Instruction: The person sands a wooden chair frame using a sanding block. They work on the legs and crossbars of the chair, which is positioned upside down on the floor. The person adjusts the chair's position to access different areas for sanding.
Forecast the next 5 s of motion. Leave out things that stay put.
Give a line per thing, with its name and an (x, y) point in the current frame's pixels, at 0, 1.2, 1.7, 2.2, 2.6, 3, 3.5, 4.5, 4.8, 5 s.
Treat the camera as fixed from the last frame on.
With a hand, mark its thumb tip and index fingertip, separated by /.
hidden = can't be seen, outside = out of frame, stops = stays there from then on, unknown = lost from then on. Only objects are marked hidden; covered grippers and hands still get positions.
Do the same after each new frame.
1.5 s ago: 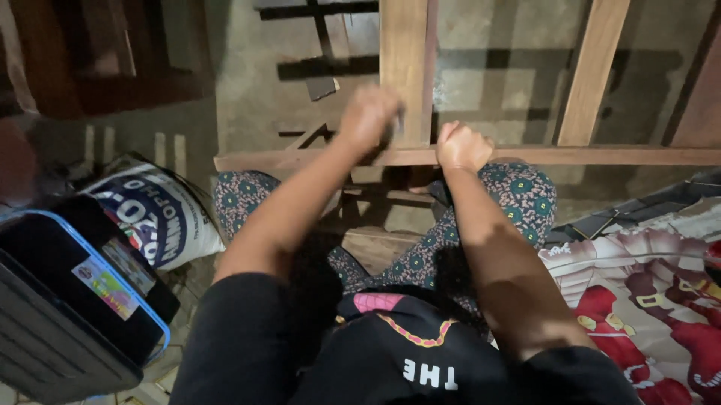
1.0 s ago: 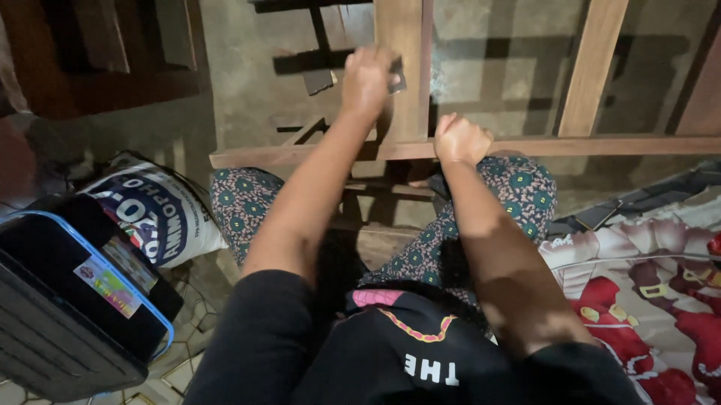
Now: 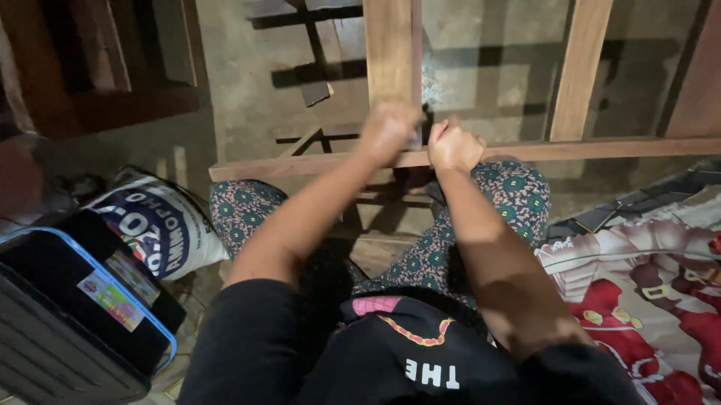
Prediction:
dark sanding block: (410, 133) (402, 86) (390, 72) (398, 119) (390, 132) (390, 135) (384, 99) (406, 127) (410, 138) (397, 85)
left hand: (419, 116)/(417, 123) (407, 92)/(406, 76) (389, 76)/(394, 68) (394, 114)/(399, 118) (398, 130)/(391, 125) (397, 129)/(394, 124) (382, 106)/(383, 102) (410, 124)/(409, 118) (416, 130)/(414, 122) (401, 91)/(401, 85)

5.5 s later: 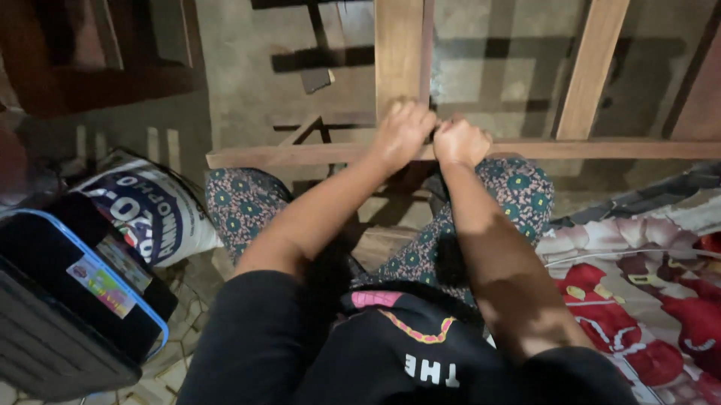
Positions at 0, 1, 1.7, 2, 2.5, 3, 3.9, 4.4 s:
dark sanding block: (426, 129) (428, 131) (422, 120) (422, 128) (402, 96) (384, 75) (391, 129) (393, 89)
left hand: (428, 119)/(425, 119) (429, 119)/(426, 119) (423, 111)/(423, 111) (421, 115)/(422, 112) (400, 94)/(406, 91) (379, 76)/(379, 69) (397, 122)/(391, 118) (399, 108)/(397, 90)

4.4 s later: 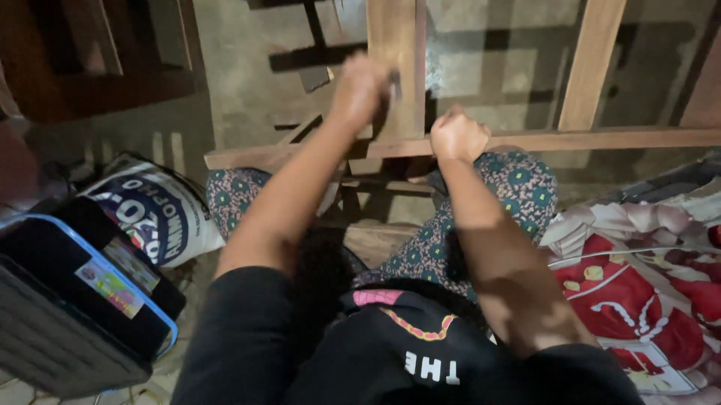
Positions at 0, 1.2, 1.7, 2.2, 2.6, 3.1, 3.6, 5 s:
dark sanding block: (390, 85) (320, 116) (322, 112) (321, 114) (322, 116) (322, 116) (325, 125) (393, 82)
left hand: (396, 104)/(394, 86) (328, 104)/(311, 115) (330, 107)/(312, 119) (327, 105)/(308, 115) (328, 108)/(309, 117) (327, 111)/(309, 120) (313, 115)/(308, 118) (341, 118)/(330, 128)
right hand: (445, 118)/(448, 123) (445, 114)/(450, 117) (445, 117)/(452, 116) (445, 114)/(449, 106) (431, 119)/(438, 107) (377, 108)/(376, 91) (338, 131)/(317, 123) (387, 104)/(387, 65)

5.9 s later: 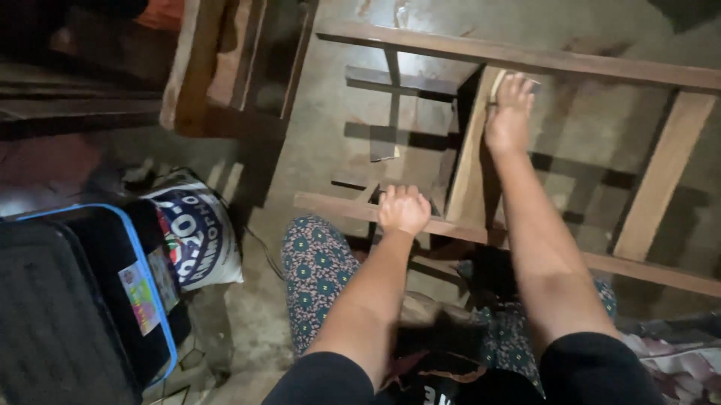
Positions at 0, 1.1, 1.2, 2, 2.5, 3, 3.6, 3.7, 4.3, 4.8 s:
dark sanding block: (513, 89) (489, 146) (503, 93) (499, 103) (494, 101) (475, 174) (479, 160) (493, 109) (493, 106) (479, 174)
right hand: (494, 112)/(507, 80) (480, 162)/(482, 133) (490, 117)/(497, 86) (493, 125)/(496, 91) (481, 126)/(490, 92) (477, 191)/(476, 161) (481, 173)/(475, 143) (491, 134)/(492, 98) (496, 126)/(492, 94) (486, 185)/(479, 154)

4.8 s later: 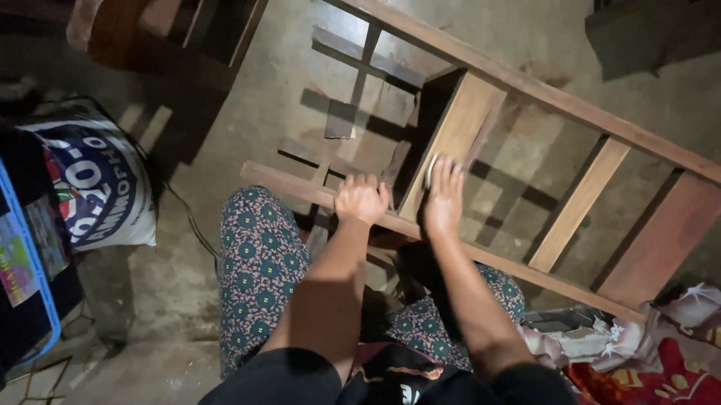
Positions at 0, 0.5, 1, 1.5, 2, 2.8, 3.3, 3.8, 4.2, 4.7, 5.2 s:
dark sanding block: (440, 173) (442, 181) (488, 127) (495, 115) (524, 117) (497, 128) (497, 129) (456, 158) (492, 97) (485, 112) (445, 169)
left hand: (384, 185)/(372, 188) (380, 186)/(372, 187) (380, 186)/(373, 187) (381, 187)/(374, 189) (379, 187)/(372, 188) (378, 188)/(373, 189) (379, 187)/(374, 190) (396, 175)/(374, 184) (386, 175)/(373, 181) (385, 178)/(374, 183) (380, 179)/(374, 183)
right hand: (444, 185)/(444, 154) (439, 197)/(440, 163) (482, 148)/(487, 114) (498, 132)/(499, 104) (537, 112)/(542, 105) (502, 139)/(508, 133) (491, 129)/(501, 116) (456, 179)/(455, 148) (495, 135)/(484, 86) (486, 141)/(478, 101) (453, 184)/(443, 151)

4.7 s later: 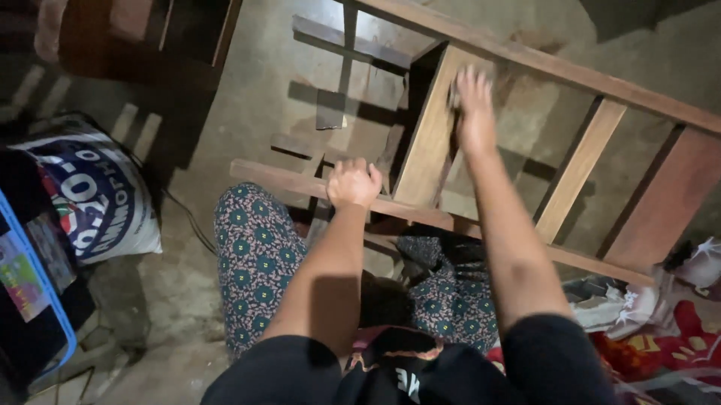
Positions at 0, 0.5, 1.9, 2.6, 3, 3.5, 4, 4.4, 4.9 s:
dark sanding block: (466, 90) (431, 153) (465, 69) (451, 84) (434, 132) (420, 183) (426, 176) (467, 75) (452, 134)
right hand: (471, 119)/(458, 79) (441, 167)/(427, 134) (468, 102)/(459, 55) (456, 110)/(445, 71) (444, 151)/(428, 117) (424, 192)/(415, 164) (434, 187)/(422, 152) (477, 111)/(461, 57) (464, 154)/(452, 117)

